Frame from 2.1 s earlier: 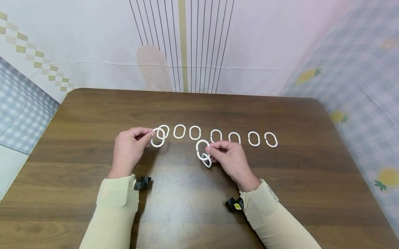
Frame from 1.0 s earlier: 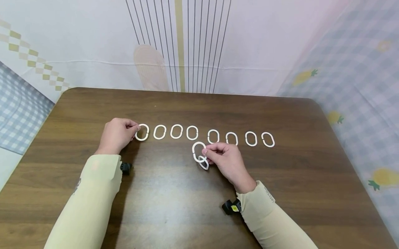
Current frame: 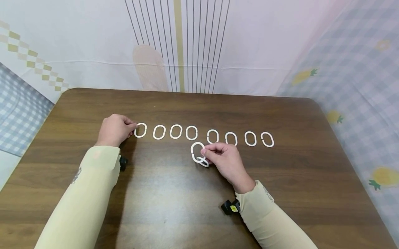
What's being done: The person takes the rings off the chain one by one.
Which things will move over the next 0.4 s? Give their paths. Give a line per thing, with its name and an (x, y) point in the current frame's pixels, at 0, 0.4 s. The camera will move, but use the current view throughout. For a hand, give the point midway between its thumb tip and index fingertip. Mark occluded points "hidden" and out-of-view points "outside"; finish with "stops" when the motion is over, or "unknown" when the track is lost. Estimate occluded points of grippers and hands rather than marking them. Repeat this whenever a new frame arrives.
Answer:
left hand: (139, 127) (142, 120)

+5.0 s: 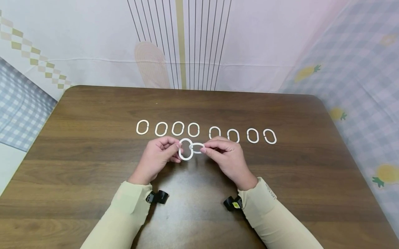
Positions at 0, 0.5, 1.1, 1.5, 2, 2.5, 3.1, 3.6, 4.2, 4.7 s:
white plastic oval ring: (198, 148) (198, 147) (203, 144) (210, 141) (226, 133) (243, 130) (262, 128) (273, 130) (283, 133) (286, 135)
right hand: (203, 149) (204, 149) (208, 143) (215, 139) (231, 131) (248, 128) (267, 126) (278, 127) (288, 130) (290, 133)

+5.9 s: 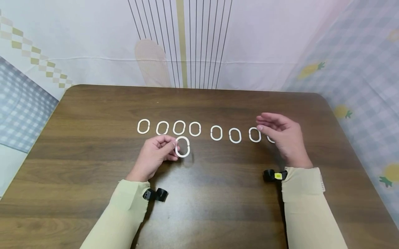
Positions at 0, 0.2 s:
right hand: (260, 121) (250, 124)

